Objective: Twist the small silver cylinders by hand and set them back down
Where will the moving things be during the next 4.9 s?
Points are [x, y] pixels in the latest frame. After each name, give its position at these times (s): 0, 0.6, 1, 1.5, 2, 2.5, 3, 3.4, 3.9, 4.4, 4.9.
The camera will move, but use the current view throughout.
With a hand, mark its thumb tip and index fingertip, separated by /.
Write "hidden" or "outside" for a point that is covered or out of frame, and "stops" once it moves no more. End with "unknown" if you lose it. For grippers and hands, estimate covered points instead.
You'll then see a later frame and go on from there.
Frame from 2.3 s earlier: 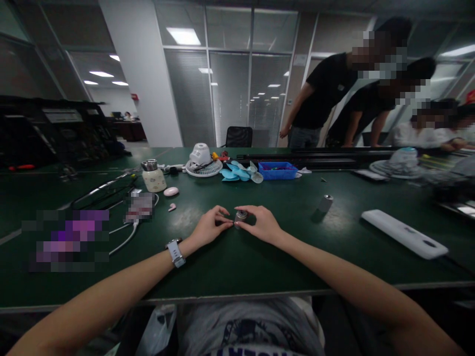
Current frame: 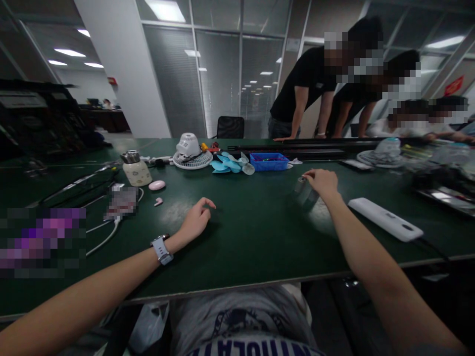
small shiny silver cylinder: [312, 196] [312, 196] [306, 189] [226, 204] [224, 205] [227, 205] [300, 190] [313, 188] stops
left hand: [207, 213]/[214, 207] [207, 214]/[214, 208] [208, 213]/[214, 208] [225, 202]/[220, 190] [222, 194]/[210, 183] [220, 210]/[217, 198] [208, 208]/[214, 203] stops
right hand: [305, 175]/[306, 176] [303, 179]/[307, 176] [300, 194]/[300, 188] [226, 212]/[225, 191] [225, 214]/[225, 192] [229, 213]/[225, 198] [296, 196]/[294, 189] [308, 194]/[310, 188] [243, 204]/[237, 193] [239, 214]/[234, 212] [311, 179]/[308, 173]

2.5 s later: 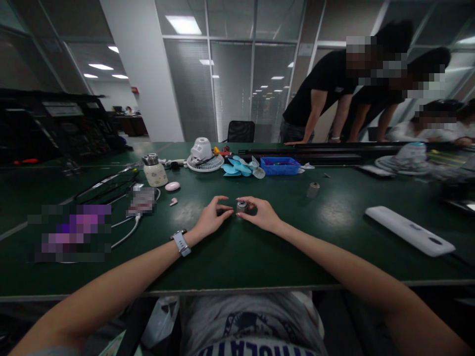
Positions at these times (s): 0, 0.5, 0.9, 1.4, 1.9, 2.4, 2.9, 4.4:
small dull silver cylinder: [313, 190] [313, 190] [313, 190] [313, 190] [313, 190] [313, 190] [313, 190] [239, 197]
small shiny silver cylinder: [241, 208] [313, 196] [327, 194] stops
left hand: [232, 212]/[229, 200] [220, 209]/[225, 205] [218, 211]/[225, 207] [217, 211]/[223, 207] [219, 212]/[225, 207] [220, 212]/[226, 208] [220, 213]/[226, 208] [235, 197]/[231, 188]
right hand: [241, 216]/[237, 201] [308, 202]/[307, 194] [321, 200]/[323, 193] [254, 207]/[249, 197] [249, 217]/[245, 215] [324, 184]/[321, 178] [329, 191]/[328, 186] [237, 206]/[236, 194]

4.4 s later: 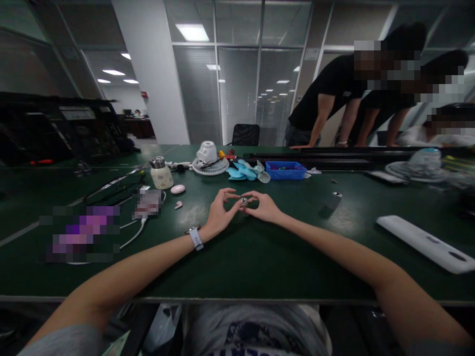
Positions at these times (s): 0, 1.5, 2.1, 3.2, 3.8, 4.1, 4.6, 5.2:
small dull silver cylinder: [244, 203] [249, 205] [314, 193] stops
left hand: [240, 202]/[236, 193] [240, 216]/[235, 204] [234, 204]/[232, 216] stops
right hand: [242, 210]/[241, 199] [245, 212]/[249, 204] [310, 195]/[319, 188] [317, 181]/[309, 173] [317, 187]/[309, 180] [313, 189]/[309, 181] [312, 199]/[308, 184] [329, 199]/[334, 194]

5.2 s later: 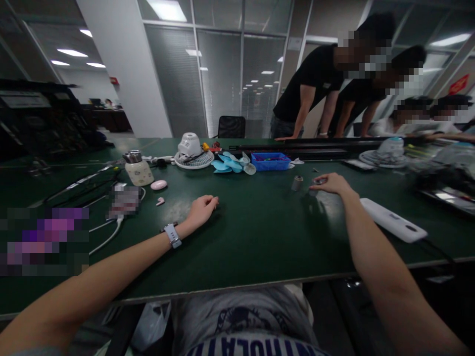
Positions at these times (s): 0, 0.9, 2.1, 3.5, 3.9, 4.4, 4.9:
small shiny silver cylinder: [315, 187] [234, 202] [258, 196] [314, 190] stops
left hand: [218, 198]/[216, 209] [233, 200]/[234, 191] [212, 203]/[219, 199] [211, 205]/[216, 203] stops
right hand: [311, 187]/[315, 182] [231, 211]/[229, 192] [258, 201]/[256, 192] [235, 213]/[225, 213] [315, 169]/[314, 163] [318, 179]/[317, 175] [297, 177]/[303, 169]

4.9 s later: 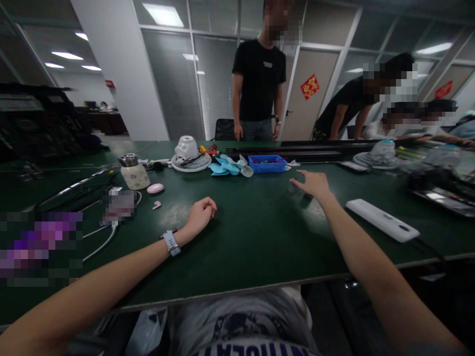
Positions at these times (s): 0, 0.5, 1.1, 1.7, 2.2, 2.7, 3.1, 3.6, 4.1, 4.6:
small dull silver cylinder: [293, 187] [275, 185] [233, 205] [234, 205] [268, 189] [301, 186] stops
left hand: [210, 210]/[215, 210] [211, 209]/[215, 210] [236, 204]/[232, 193] [223, 213]/[220, 198] [214, 199]/[215, 202] stops
right hand: [293, 179]/[299, 172] [267, 187]/[270, 183] [228, 216]/[229, 194] [229, 214]/[229, 195] [262, 194]/[264, 188] [290, 179]/[296, 174] [224, 222]/[215, 217] [284, 177]/[281, 170] [305, 177]/[302, 172] [307, 185]/[312, 178]

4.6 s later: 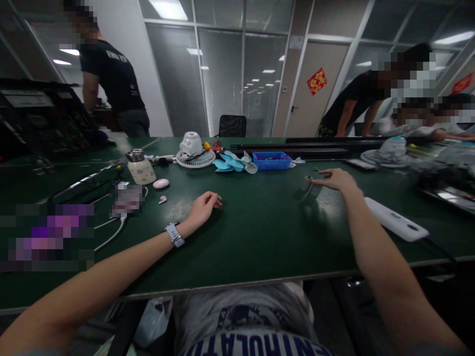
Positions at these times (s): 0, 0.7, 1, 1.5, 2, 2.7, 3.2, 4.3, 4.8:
small shiny silver cylinder: [315, 190] [266, 192] [239, 204] [237, 203] [249, 202] [324, 190] stops
left hand: [219, 195]/[220, 199] [224, 194]/[226, 196] [236, 198]/[236, 189] [229, 199]/[225, 190] [223, 202]/[226, 197] [216, 199]/[222, 199] [208, 205]/[213, 207] stops
right hand: [312, 182]/[318, 175] [264, 199]/[264, 189] [236, 212]/[233, 202] [234, 212]/[232, 200] [246, 208]/[246, 198] [314, 182]/[320, 175] [230, 221]/[221, 216] [327, 179]/[326, 175] [320, 190]/[323, 181]

